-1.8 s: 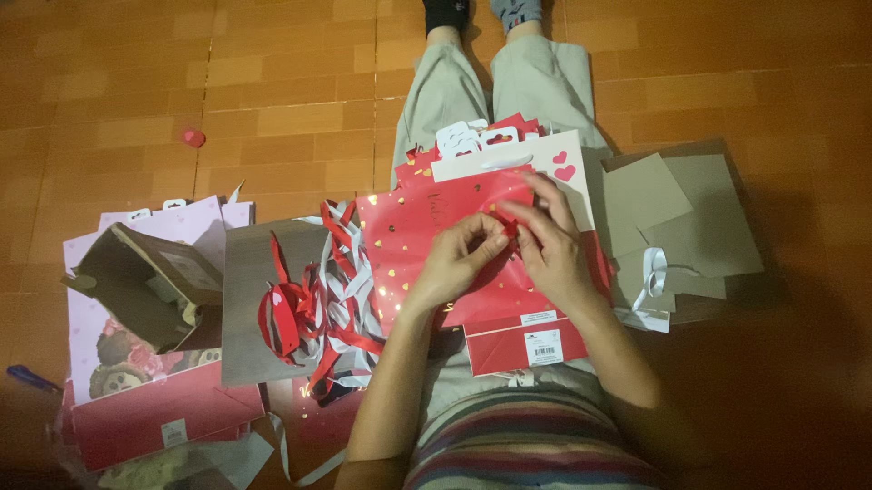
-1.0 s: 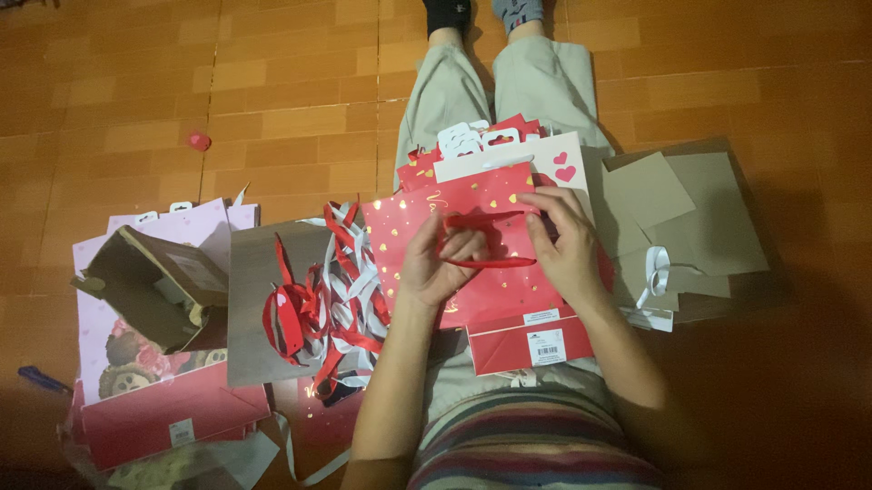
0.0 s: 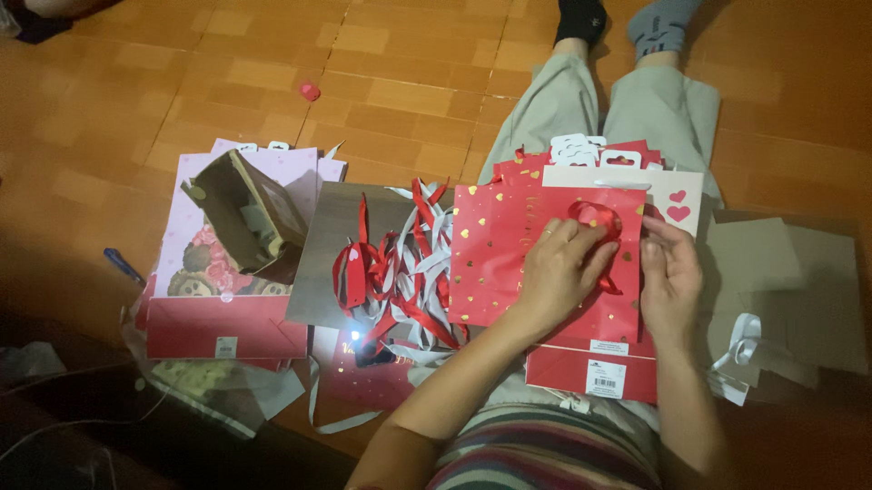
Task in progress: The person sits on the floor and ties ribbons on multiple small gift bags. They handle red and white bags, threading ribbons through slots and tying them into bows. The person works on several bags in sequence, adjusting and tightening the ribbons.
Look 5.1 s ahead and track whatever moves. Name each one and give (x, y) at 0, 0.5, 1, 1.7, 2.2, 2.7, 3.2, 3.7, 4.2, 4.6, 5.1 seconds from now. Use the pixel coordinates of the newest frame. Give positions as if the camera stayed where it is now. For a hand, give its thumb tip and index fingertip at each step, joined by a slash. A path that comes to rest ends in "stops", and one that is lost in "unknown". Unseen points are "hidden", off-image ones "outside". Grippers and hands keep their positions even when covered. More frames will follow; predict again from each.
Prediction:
red gift bag with gold hearts: (545, 261) (545, 264) (544, 264) (544, 259) (544, 259) (546, 258) (549, 258) (529, 245) stops
red satin ribbon: (597, 229) (597, 235) (598, 233) (593, 230) (592, 232) (589, 230) (614, 254) (577, 223) (576, 235) (579, 239) (573, 242)
left hand: (613, 248)/(605, 230) (611, 249)/(599, 238) (607, 247)/(595, 239) (604, 241)/(595, 234) (600, 243)/(595, 234) (608, 251)/(596, 231) (612, 309)/(622, 281) (588, 251)/(584, 242) (591, 263)/(594, 246) (590, 271)/(586, 257) (582, 268)/(579, 256)
right hand: (649, 243)/(648, 222) (641, 249)/(630, 237) (635, 248)/(636, 233) (637, 244)/(636, 235) (632, 251)/(632, 243) (639, 245)/(637, 239) (643, 243)/(642, 241) (628, 250)/(623, 239) (612, 271)/(614, 259) stops

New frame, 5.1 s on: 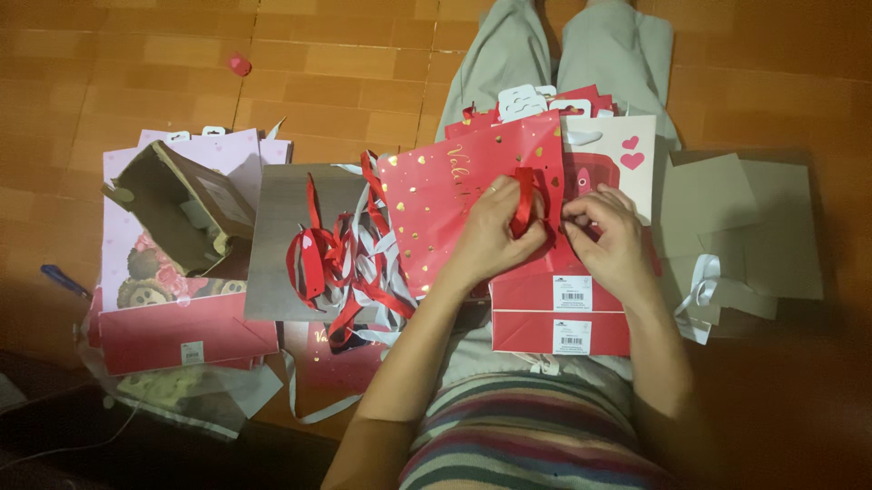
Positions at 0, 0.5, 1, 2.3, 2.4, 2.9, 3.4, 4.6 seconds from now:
red gift bag with gold hearts: (476, 207) (476, 206) (487, 193) (492, 211) (491, 207) (497, 212) (497, 221) (460, 201)
red satin ribbon: (525, 199) (515, 200) (525, 215) (561, 201) (562, 198) (535, 208) (480, 244) (520, 178)
white satin ribbon: hidden hidden hidden (578, 223) (574, 223) (556, 235) (525, 208) (512, 179)
left hand: (537, 225)/(532, 213) (544, 219)/(536, 208) (558, 234)/(552, 227) (591, 232)/(568, 197) (584, 235)/(564, 200) (563, 219)/(550, 222) (459, 195)/(489, 211) (541, 205)/(538, 170)
right hand: (568, 223)/(569, 215) (566, 220)/(574, 208) (588, 208)/(591, 196) (609, 208)/(604, 194) (601, 209)/(595, 196) (569, 225)/(568, 202) (572, 217)/(569, 207) (568, 218)/(567, 198)

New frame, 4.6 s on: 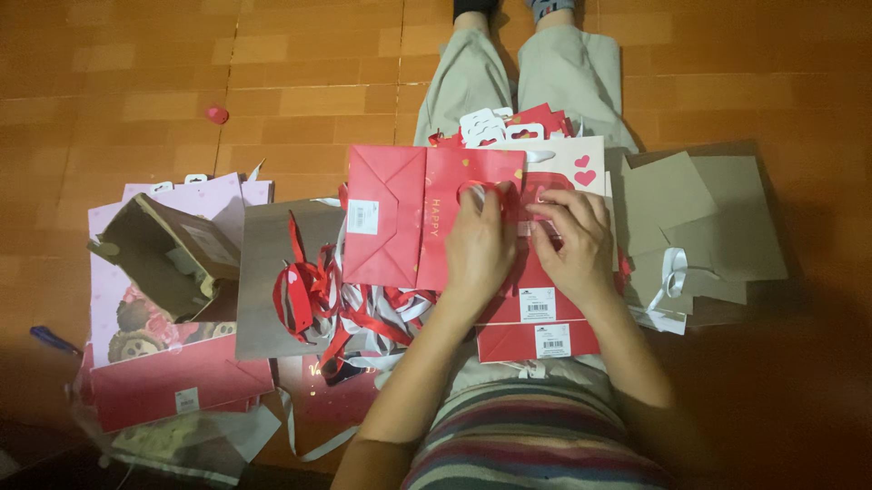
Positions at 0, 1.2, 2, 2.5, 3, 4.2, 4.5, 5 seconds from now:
red gift bag with gold hearts: (433, 220) (452, 218) (468, 212) stops
red satin ribbon: (488, 193) (498, 197) (498, 204) (507, 201) (493, 201) (492, 202) (490, 203) (480, 204)
white satin ribbon: (480, 195) (517, 204) (521, 225) (525, 217) (524, 212) (521, 215) (518, 215) (507, 231)
left hand: (510, 216)/(503, 184) (530, 215)/(525, 207) (529, 219)/(531, 198) (537, 217)/(545, 195) (521, 216)/(529, 195) (523, 221)/(521, 191) (528, 217)/(518, 194) (527, 211)/(516, 192)
right hand: (537, 226)/(533, 208) (549, 221)/(552, 204) (550, 222)/(555, 213) (557, 224)/(560, 215) (546, 218)/(548, 211) (546, 216)/(556, 217) stops

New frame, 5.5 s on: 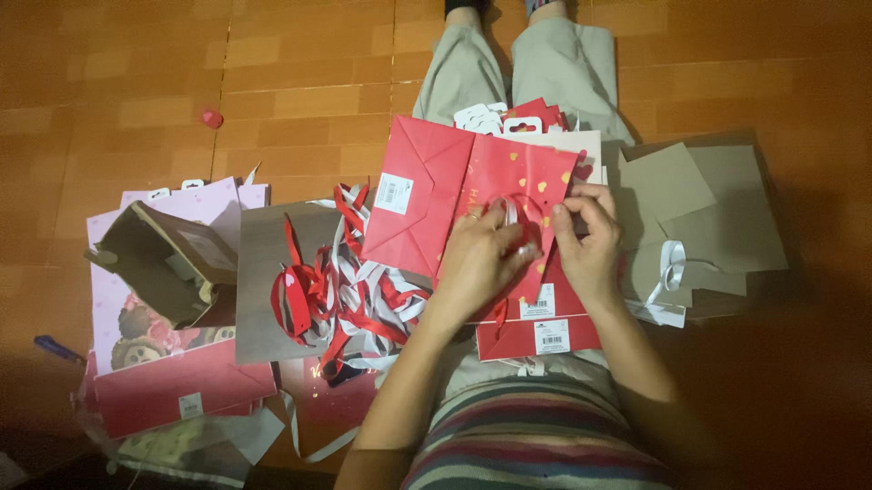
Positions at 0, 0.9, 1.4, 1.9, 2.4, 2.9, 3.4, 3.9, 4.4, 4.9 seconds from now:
red gift bag with gold hearts: (465, 207) (467, 187) stops
red satin ribbon: (516, 218) (487, 198) (455, 195) (493, 202) (492, 201) (489, 202) (484, 202) (489, 201) (488, 201) (463, 203)
white satin ribbon: (511, 214) (506, 206) (493, 202) (511, 218) (509, 213) (508, 207) (512, 205) (514, 211) (508, 207) (494, 206)
left hand: (536, 253)/(525, 235) (514, 205)/(515, 200) (472, 187)/(476, 194) (521, 224)/(521, 198) (522, 217)/(524, 200) (517, 219)/(522, 200) (517, 220)/(522, 197) (509, 221)/(525, 198) (505, 221)/(528, 201) (493, 217)/(505, 209)
right hand: (556, 206)/(562, 207) (541, 222)/(545, 207) (535, 229)/(541, 218) (542, 221)/(546, 208) (546, 218)/(552, 210) (542, 221)/(547, 221) (541, 226)/(548, 224) (537, 218)/(543, 215) (540, 218)/(547, 212) (553, 206)/(552, 211)

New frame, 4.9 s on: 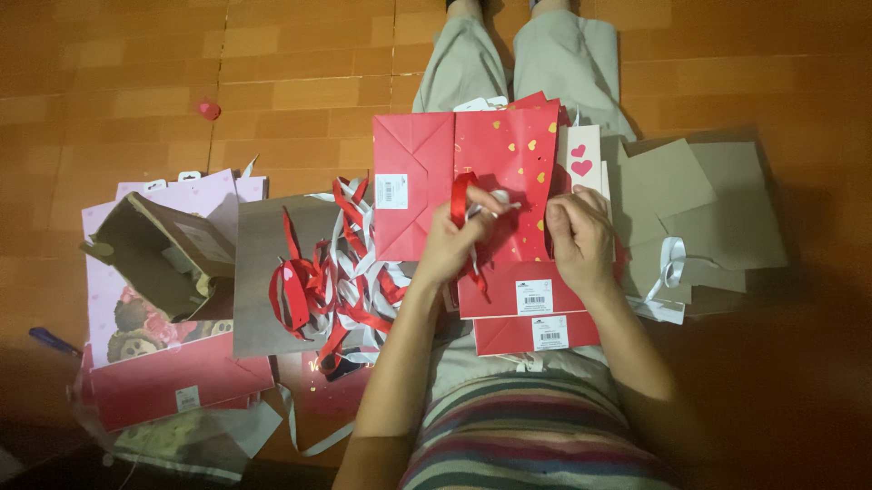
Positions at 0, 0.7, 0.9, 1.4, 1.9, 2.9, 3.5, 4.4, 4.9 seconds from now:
red gift bag with gold hearts: (465, 184) (466, 181) (466, 179) (467, 178) (529, 135) (334, 267) stops
red satin ribbon: (461, 201) (534, 274) (533, 259) (535, 281) (535, 281) (535, 281) (535, 281) (535, 281) (485, 366)
white satin ribbon: (490, 204) (550, 260) (526, 283) (535, 315) (535, 315) (535, 315) (535, 315) (535, 315) (510, 376)
cream and red gift bag with truck picture: (556, 225) (556, 225) (556, 225) (556, 225) (556, 225) (556, 225) (522, 217) (513, 169) (435, 206)
white ribbon handle: hidden hidden hidden hidden hidden (516, 145) (516, 145) (540, 101) hidden
left hand: (489, 215)/(502, 207) (546, 296)/(525, 297) (514, 261)/(518, 224) (521, 267)/(514, 192) (533, 274)/(553, 247) (434, 261)/(451, 228) (524, 230)/(526, 189) (511, 232)/(527, 196) (518, 210)/(515, 164)
right hand: (550, 204)/(549, 209) (551, 208)/(556, 214) (551, 207)/(558, 214) (555, 205)/(557, 206) (626, 187)/(606, 197) (585, 214)/(538, 228) (575, 205)/(606, 160) (597, 195)/(614, 179) (484, 334)/(486, 318)

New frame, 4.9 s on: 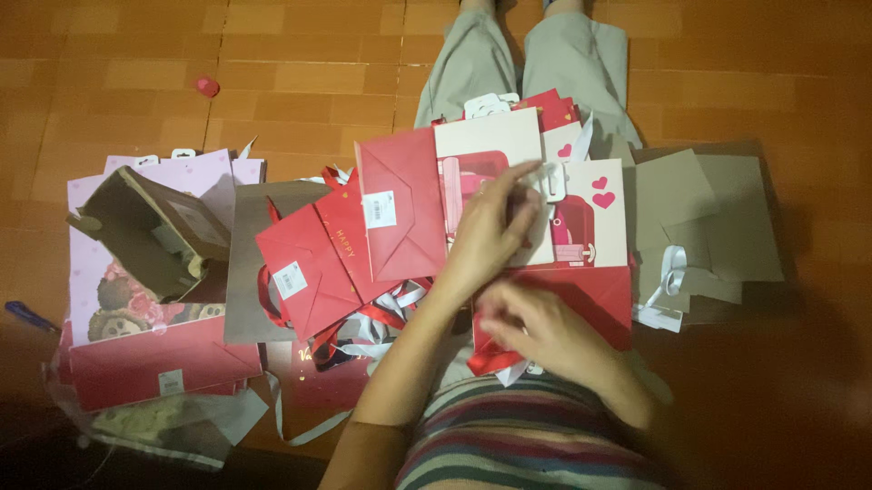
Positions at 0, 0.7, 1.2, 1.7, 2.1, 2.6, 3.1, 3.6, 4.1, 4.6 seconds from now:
red satin ribbon: (496, 359) (529, 339) stops
white satin ribbon: (515, 372) (545, 336) stops
cream and red gift bag with truck picture: (455, 196) (467, 198) (469, 193) (468, 198) (471, 189) stops
white ribbon handle: hidden hidden (537, 203) (521, 183) stops
left hand: (535, 206)/(537, 160) (546, 213)/(535, 191) (530, 221)/(534, 179) (551, 228)/(543, 203) (537, 199)/(534, 196) (530, 209)/(526, 202) (528, 214)/(524, 210) (523, 209)/(522, 206) (516, 200)/(514, 202) (527, 212)/(529, 204)
right hand: (490, 329)/(492, 313) (533, 242)/(542, 174) (517, 242)/(552, 168) (567, 214)/(589, 166) (561, 211)/(557, 198) (547, 217)/(549, 203) (544, 220)/(546, 210) (549, 216)/(548, 209) stops

